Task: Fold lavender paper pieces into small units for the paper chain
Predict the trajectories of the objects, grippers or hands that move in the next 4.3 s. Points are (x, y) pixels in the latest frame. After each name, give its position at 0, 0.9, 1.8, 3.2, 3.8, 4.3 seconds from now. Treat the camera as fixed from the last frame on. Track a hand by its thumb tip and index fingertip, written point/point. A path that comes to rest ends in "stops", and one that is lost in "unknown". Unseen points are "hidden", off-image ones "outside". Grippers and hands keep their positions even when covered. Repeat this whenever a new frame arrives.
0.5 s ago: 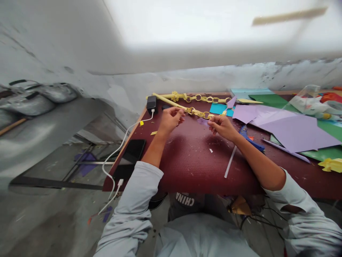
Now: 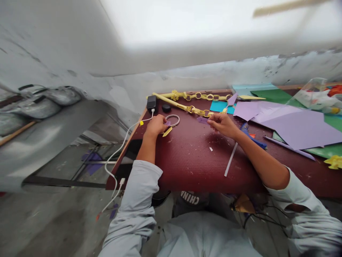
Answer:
small folded lavender paper unit: (202, 121) (204, 126) (204, 128) (203, 126) (169, 99) (174, 105)
small folded lavender paper unit: (168, 124) (202, 128) (203, 130) (200, 128) (163, 103) (164, 106)
small folded yellow paper unit: (167, 132) (167, 132) (167, 132) (167, 132) (167, 132) (171, 125)
left hand: (172, 123)/(167, 122) (207, 131)/(204, 126) (206, 130)/(202, 126) (206, 126)/(205, 127) (167, 102)/(163, 98) (175, 109)/(171, 106)
right hand: (207, 121)/(210, 125) (203, 128)/(205, 122) (204, 128)/(204, 126) (204, 125)/(203, 121) (187, 127)/(184, 122) (176, 125)/(178, 128)

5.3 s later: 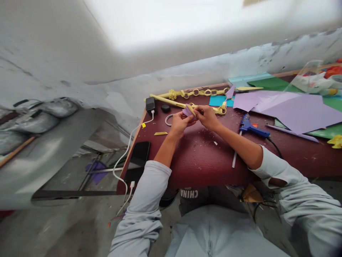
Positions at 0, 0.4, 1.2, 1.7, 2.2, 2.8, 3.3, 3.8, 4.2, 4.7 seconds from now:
small folded lavender paper unit: (188, 111) (188, 109) (164, 101) (156, 99) (151, 98) (174, 104) (184, 106) (185, 108) (188, 108) (191, 110)
small folded lavender paper unit: (185, 113) (184, 112) (160, 105) (152, 103) (148, 102) (169, 107) (180, 110) (181, 112) (184, 112) (185, 113)
small folded yellow paper unit: (191, 110) (194, 106) (169, 102) (162, 100) (156, 97) (179, 105) (188, 105) (189, 108) (192, 108) (195, 111)
small folded yellow paper unit: (161, 133) (161, 133) hidden hidden hidden (187, 109) (191, 109) (194, 106) (197, 108) (198, 113)
left hand: (197, 113)/(193, 112) (195, 113)/(192, 112) (171, 106)/(169, 105) (164, 105)/(161, 103) (159, 102)/(156, 102) (180, 108)/(174, 106) (192, 113)/(188, 110) (193, 114)/(187, 112) (195, 117)/(190, 113) (194, 111)/(191, 112)
right hand: (193, 111)/(194, 115) (194, 111)/(196, 113) (185, 120)/(187, 121) (164, 134)/(164, 133) unknown

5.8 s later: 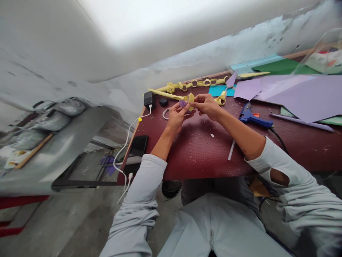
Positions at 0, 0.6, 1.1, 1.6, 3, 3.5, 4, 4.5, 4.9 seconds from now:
small folded lavender paper unit: (184, 104) (183, 105) (179, 104) (186, 117) (187, 110) hidden hidden hidden hidden
small folded lavender paper unit: (181, 104) (180, 104) (172, 105) (183, 116) (187, 114) (187, 114) (187, 114) hidden hidden
small folded yellow paper unit: (190, 100) (188, 102) (190, 107) (189, 111) (194, 114) (194, 113) (194, 113) hidden hidden
small folded yellow paper unit: (192, 99) (192, 102) (192, 107) (192, 108) hidden (201, 113) (201, 113) hidden hidden
small lavender paper sheet: (246, 90) (246, 90) (246, 90) (246, 90) (246, 90) (245, 89) (233, 86) (198, 108) (197, 106)
left hand: (191, 104)/(189, 103) (193, 109)/(188, 104) (182, 107)/(175, 104) (186, 113)/(182, 109) (192, 123)/(190, 114) (195, 120)/(193, 107) (199, 116)/(198, 105) (199, 109)/(196, 108) (197, 109)/(194, 109)
right hand: (186, 102)/(194, 104) (189, 104)/(194, 105) (190, 109)/(193, 109) (188, 111)/(192, 108) (196, 115)/(191, 114) (243, 100)/(243, 90) (235, 82)/(229, 85) (205, 108)/(204, 96) (204, 117)/(204, 111)

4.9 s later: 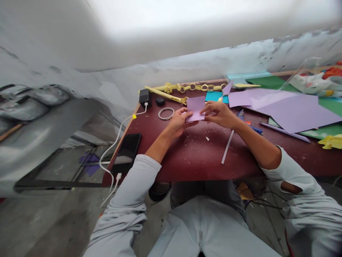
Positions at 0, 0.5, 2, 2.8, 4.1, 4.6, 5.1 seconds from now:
small lavender paper sheet: (196, 109) (199, 109) (205, 113) (206, 114) stops
left hand: (194, 112)/(191, 112) (200, 112)/(194, 106) (201, 115)/(200, 107) (204, 122)/(202, 110) (204, 125)/(202, 107) (206, 124)/(205, 109) (205, 124)/(204, 108)
right hand: (201, 121)/(201, 115) (202, 109)/(207, 104) (200, 120)/(203, 119) (201, 123)/(205, 122) (206, 123)/(209, 122) (205, 126)/(205, 124) (207, 124)/(209, 123)

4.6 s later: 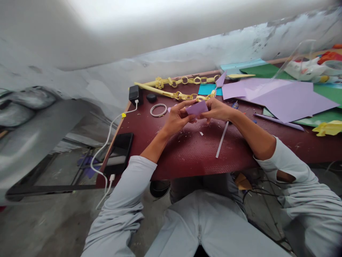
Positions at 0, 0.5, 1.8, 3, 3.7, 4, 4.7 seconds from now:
small lavender paper sheet: (197, 109) (197, 109) (199, 109) (198, 107) (191, 99) (192, 104) (198, 115)
left hand: (199, 118)/(197, 102) (198, 118)/(197, 102) (196, 112)/(196, 102) (199, 117)/(196, 101) (192, 110)/(187, 95) (192, 112)/(189, 100) (195, 108)/(192, 111)
right hand: (198, 120)/(198, 118) (200, 118)/(202, 117) (198, 118)/(197, 115) (195, 118)/(197, 113) (207, 99)/(213, 100) (196, 109)/(198, 106) (195, 111)/(197, 112)

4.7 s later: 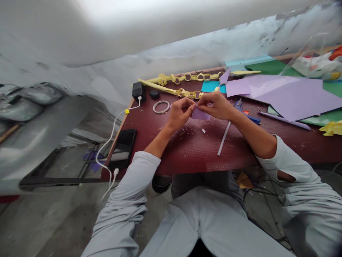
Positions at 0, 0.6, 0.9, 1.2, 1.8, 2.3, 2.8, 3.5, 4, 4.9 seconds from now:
small lavender paper sheet: (201, 113) (192, 105) (197, 108) (199, 110) (182, 97) (197, 106) (189, 104) (197, 107) (198, 107) (197, 117)
left hand: (199, 106)/(195, 108) (186, 96)/(183, 102) (193, 101)/(189, 104) (197, 104)/(194, 106) (176, 91)/(174, 97) (192, 98)/(190, 102) (184, 98)/(183, 101) (193, 97)/(192, 101) (192, 96)/(192, 102) (195, 109)/(192, 105)
right hand: (198, 108)/(200, 109) (208, 98)/(213, 100) (201, 100)/(203, 101) (195, 105)/(198, 107) (205, 93)/(208, 94) (196, 101)/(198, 102) (191, 108)/(190, 109) (193, 102)/(202, 104) (194, 100)/(203, 104) (195, 107)/(199, 102)

